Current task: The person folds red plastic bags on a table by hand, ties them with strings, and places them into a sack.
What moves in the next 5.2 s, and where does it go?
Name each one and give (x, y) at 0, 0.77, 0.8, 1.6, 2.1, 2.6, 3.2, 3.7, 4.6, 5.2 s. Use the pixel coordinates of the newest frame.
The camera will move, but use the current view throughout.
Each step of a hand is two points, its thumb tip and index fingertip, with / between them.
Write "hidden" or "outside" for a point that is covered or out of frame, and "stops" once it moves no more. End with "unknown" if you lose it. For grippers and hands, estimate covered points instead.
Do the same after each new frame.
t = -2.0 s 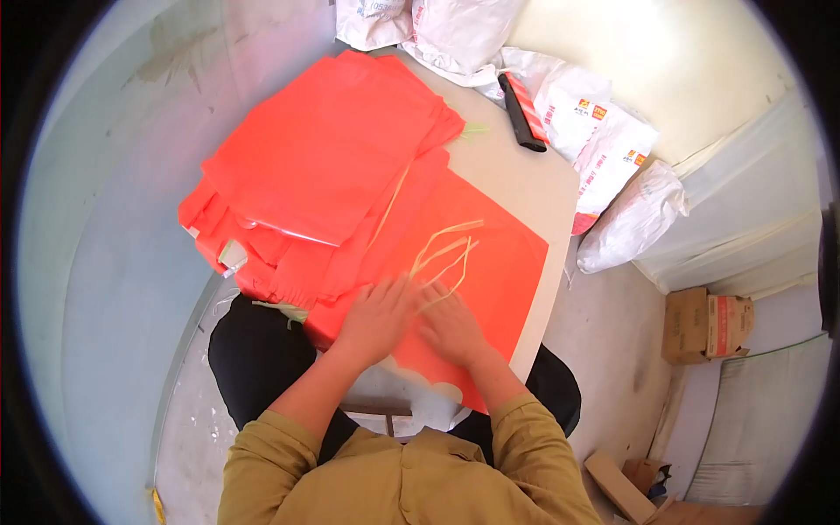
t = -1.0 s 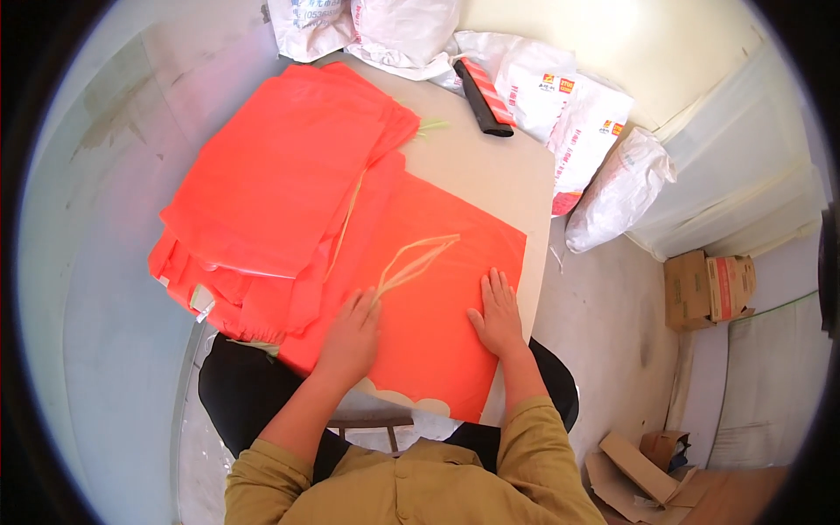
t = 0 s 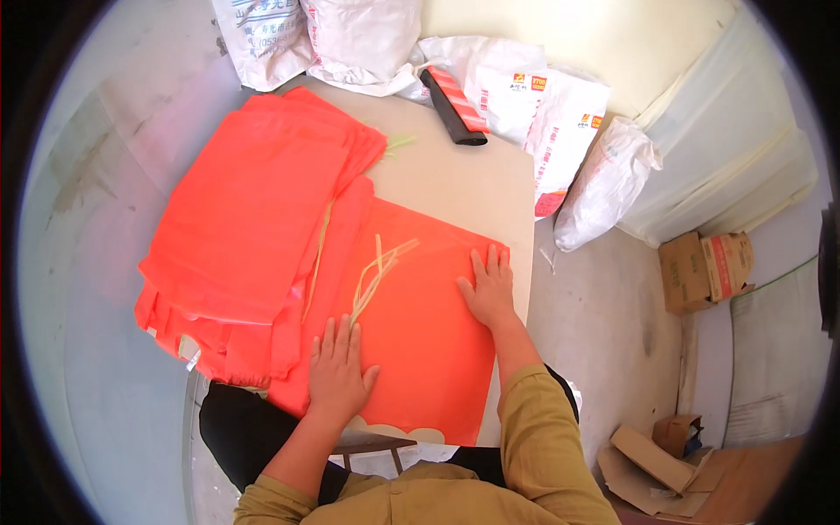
left hand: (375, 369)/(354, 325) (379, 367)/(351, 322) (380, 368)/(352, 322) (395, 379)/(383, 338) (327, 347)/(281, 315) (333, 345)/(288, 314) (334, 356)/(290, 322) (332, 364)/(295, 329) (355, 398)/(354, 389) (346, 398)/(341, 392)
right hand: (459, 283)/(475, 253) (407, 357)/(413, 319) (407, 357)/(414, 318) unknown

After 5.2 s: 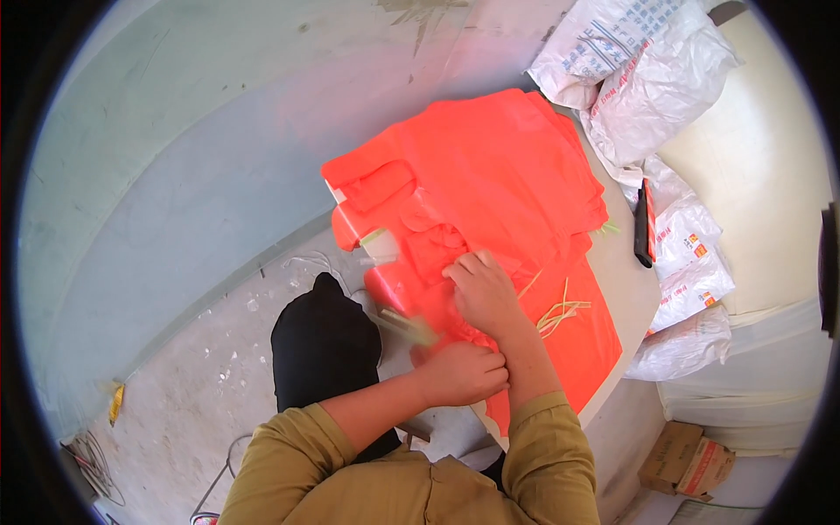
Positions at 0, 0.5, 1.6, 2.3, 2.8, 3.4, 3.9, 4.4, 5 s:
red plastic bags (thin batch): (492, 197) (491, 192) (494, 170) (501, 241) (528, 285) (556, 338) (560, 351) (570, 361) (584, 355)
left hand: (500, 384)/(498, 377) (486, 327)/(464, 295) (464, 297)/(466, 284) (447, 278)/(459, 280) (474, 302)/(477, 295) (495, 328)/(500, 322) (501, 381)/(500, 375) (473, 336)/(473, 316) (518, 320)/(510, 302)
right hand: (462, 285)/(451, 272) (497, 283)/(488, 275) (559, 251)/(561, 225) (592, 352)/(591, 335) (582, 395)/(575, 383) (549, 434)/(545, 425) (576, 453)/(569, 444) (593, 451)/(587, 438) (656, 417)/(651, 399)

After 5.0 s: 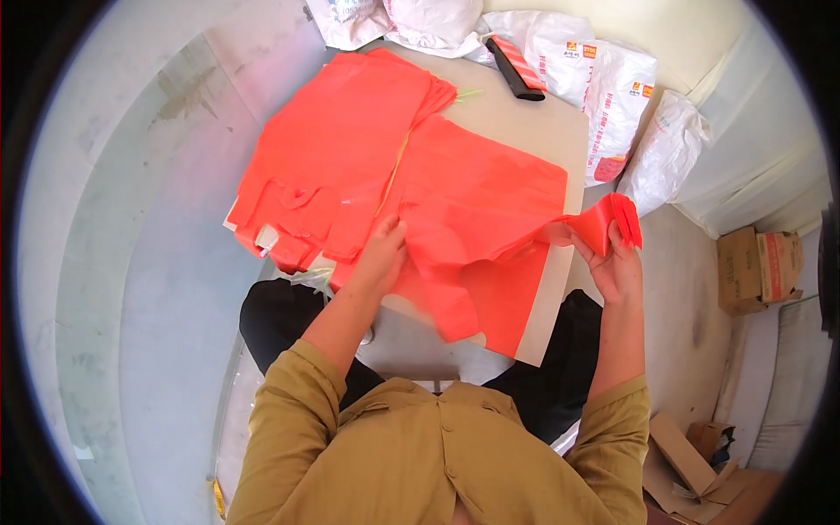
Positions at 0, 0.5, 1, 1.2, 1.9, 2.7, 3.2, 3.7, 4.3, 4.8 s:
red plastic bags (thin batch): (480, 207) (481, 201) (479, 221) (478, 235) (478, 247) (481, 241) (475, 236) (478, 235) stops
left hand: (403, 220)/(401, 212) (420, 231)/(394, 210) (394, 279)/(371, 239) (389, 316)/(370, 275) (380, 330)/(383, 322) (382, 350)/(371, 321) (379, 348)/(379, 331) (406, 327)/(407, 319) (447, 302)/(455, 291) (438, 331)/(462, 313)
right hand: (616, 219)/(604, 205) (619, 208)/(608, 197) (602, 287)/(594, 272) (565, 331)/(560, 317) (545, 368)/(540, 350) (518, 305)/(517, 297) (490, 300)/(498, 290) (484, 303)/(489, 300) (482, 304)/(485, 298) (481, 345)/(480, 321)

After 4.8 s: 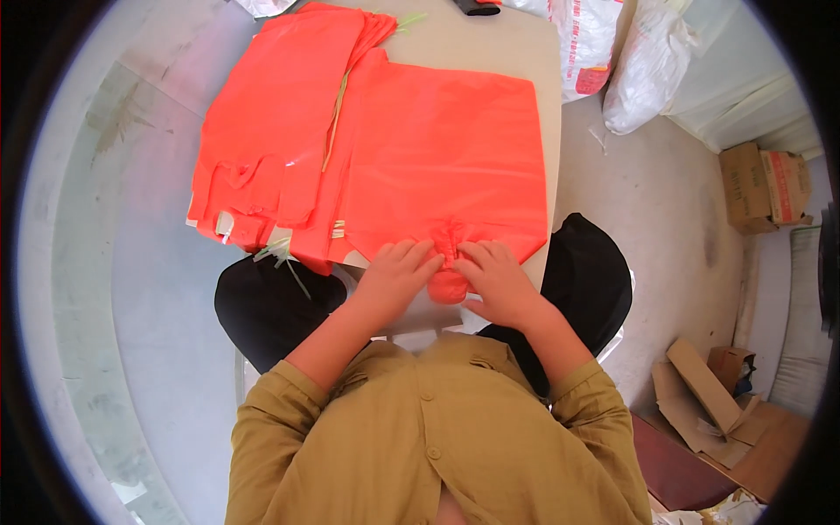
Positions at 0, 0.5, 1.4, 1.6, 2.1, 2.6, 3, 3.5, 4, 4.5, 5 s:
red plastic bags (thin batch): (446, 160) (447, 161) (452, 161) (452, 159) (457, 164) (449, 163) (437, 159) (419, 160) stops
left hand: (417, 281)/(439, 256) (426, 267)/(430, 254) (430, 265)/(431, 251) (430, 275)/(443, 247) (424, 276)/(439, 248) (424, 290)/(422, 245) (415, 297)/(404, 250) (403, 304)/(388, 258) (409, 304)/(399, 259) stops
right hand: (468, 289)/(461, 262) (460, 266)/(465, 252) (456, 250)/(464, 246) (454, 249)/(459, 243) (450, 252)/(448, 234) (584, 241)/(592, 217) (569, 234)/(560, 230) (521, 238)/(518, 240) (517, 241)/(516, 240) stops

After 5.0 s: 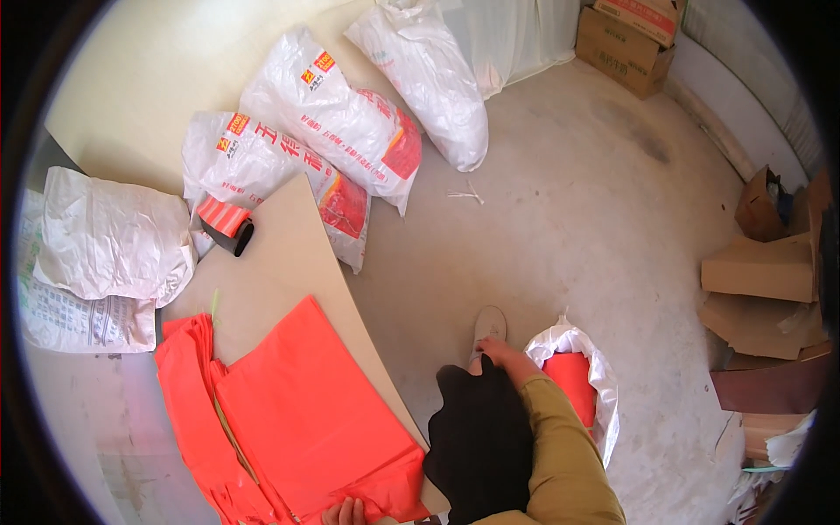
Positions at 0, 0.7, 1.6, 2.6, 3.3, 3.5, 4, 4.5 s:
red plastic bags (thin batch): (312, 416) (312, 417) (316, 414) (320, 418) (314, 426) (310, 426) (309, 429) (307, 433)
left hand: outside/(358, 501) outside/(357, 501) (389, 524)/(359, 499) (395, 517)/(368, 494) (391, 500)/(377, 480) (386, 503)/(373, 484) (372, 503)/(368, 492) (339, 506)/(327, 493)
right hand: (477, 361)/(475, 351) (478, 363)/(474, 353) (488, 357)/(477, 351) (478, 320)/(469, 320) (398, 502)/(384, 494) (401, 497)/(382, 485) (394, 495)/(376, 486) (385, 482)/(376, 471)

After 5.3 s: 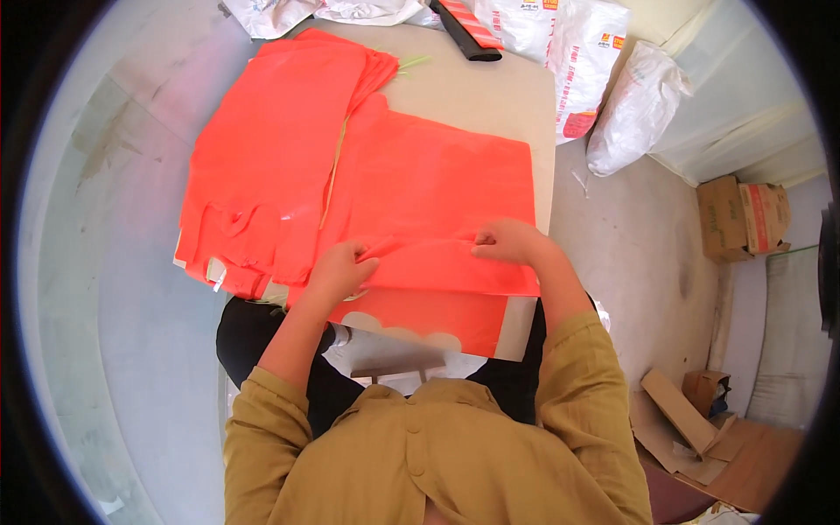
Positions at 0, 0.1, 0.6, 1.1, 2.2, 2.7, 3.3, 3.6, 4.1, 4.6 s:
red plastic bags (thin batch): (444, 210) (447, 208) (451, 210) (447, 209) (447, 205) (446, 204) (447, 199) (448, 197) (447, 216) (451, 245)
left hand: (376, 262)/(369, 260) (377, 261)/(371, 261) (374, 255)/(365, 255) (369, 254)/(355, 251) (360, 282)/(364, 258) (363, 277)/(367, 257) (370, 271)/(369, 257) (374, 270)/(374, 253) (367, 285)/(370, 270) (377, 253)/(373, 247)
right hand: (480, 256)/(484, 244) (501, 259)/(503, 246) (510, 262)/(515, 252) (508, 257)/(516, 254) (521, 282)/(515, 269) (518, 283)/(514, 264) (520, 273)/(515, 252) (515, 270)/(508, 254) (526, 283)/(515, 271) (530, 259)/(527, 254)

